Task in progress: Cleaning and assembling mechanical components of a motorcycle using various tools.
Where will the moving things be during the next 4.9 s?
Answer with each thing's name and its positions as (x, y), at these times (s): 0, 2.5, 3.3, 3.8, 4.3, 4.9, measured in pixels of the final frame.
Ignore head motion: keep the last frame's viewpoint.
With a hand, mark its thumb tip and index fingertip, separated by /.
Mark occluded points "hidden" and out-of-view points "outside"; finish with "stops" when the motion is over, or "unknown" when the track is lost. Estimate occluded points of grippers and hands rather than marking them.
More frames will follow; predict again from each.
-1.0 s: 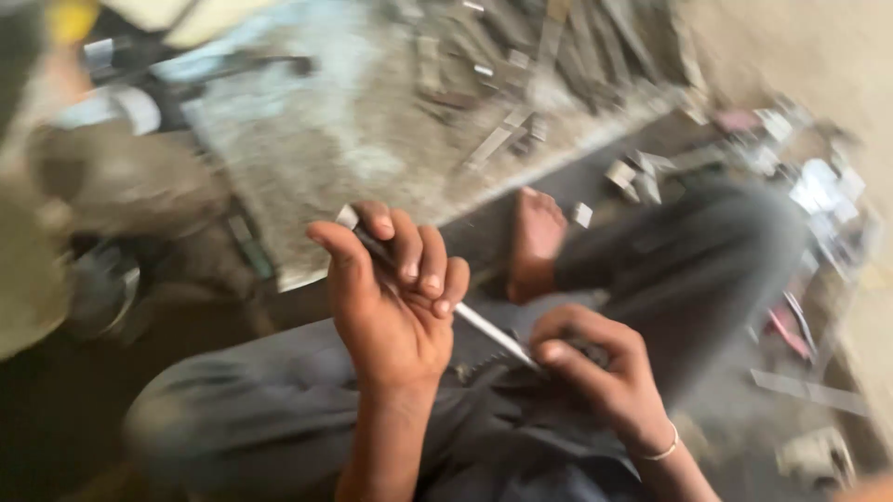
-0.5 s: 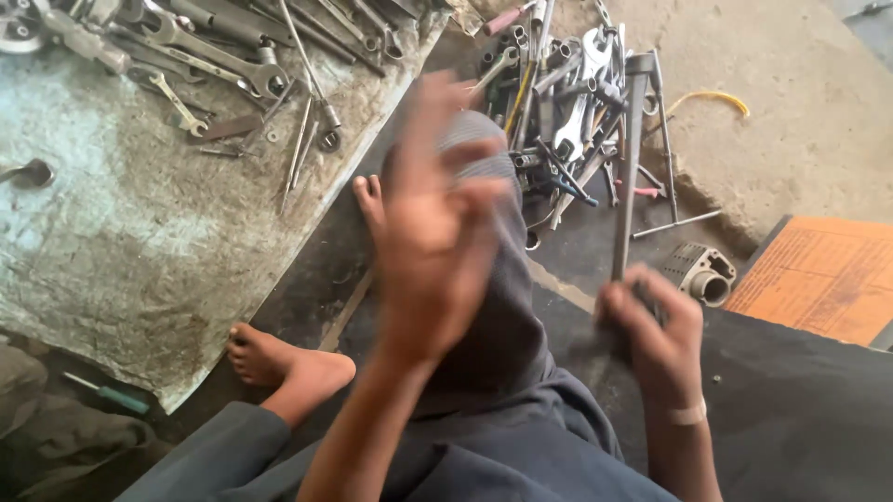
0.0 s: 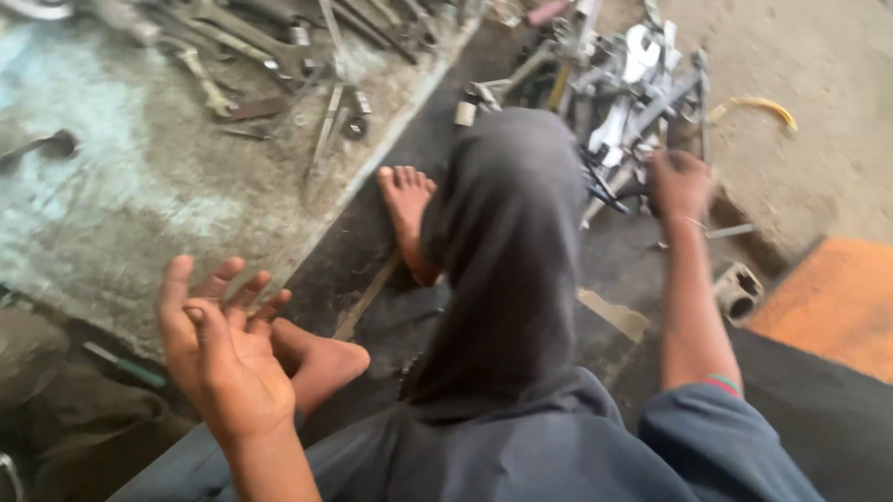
flat metal strip with a hole: hidden (402, 251) (395, 270) (388, 289) (389, 267) (367, 223)
dark cleaning rag: hidden (394, 275) (376, 292) (372, 298) (379, 360) (392, 350)
right hand: (657, 152)/(665, 158) (391, 231)/(381, 231) (375, 256)/(361, 250) (357, 285)/(350, 280) (349, 330)/(348, 321) (381, 288)/(370, 283)

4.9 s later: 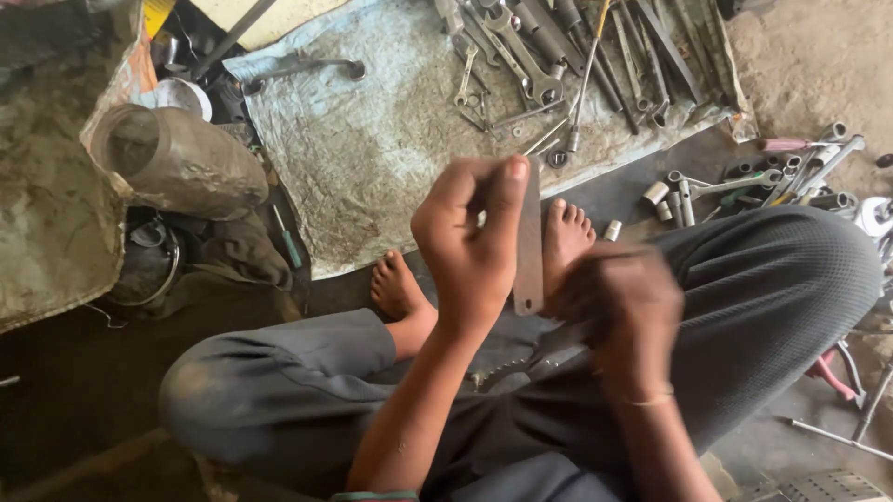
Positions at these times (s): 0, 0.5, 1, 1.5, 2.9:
flat metal strip with a hole: (527, 237) (516, 243) (492, 265) (514, 283) (842, 242)
dark cleaning rag: (575, 323) (525, 322) (561, 362) (598, 401) (731, 326)
left hand: (511, 164)/(512, 183) (492, 190)/(497, 195) (424, 204)/(518, 167) (477, 179)/(542, 224) (470, 185)/(474, 171)
right hand: (607, 268)/(589, 262) (525, 322)/(507, 301) (478, 253)/(470, 222) (587, 339)/(572, 339) (769, 298)/(765, 300)

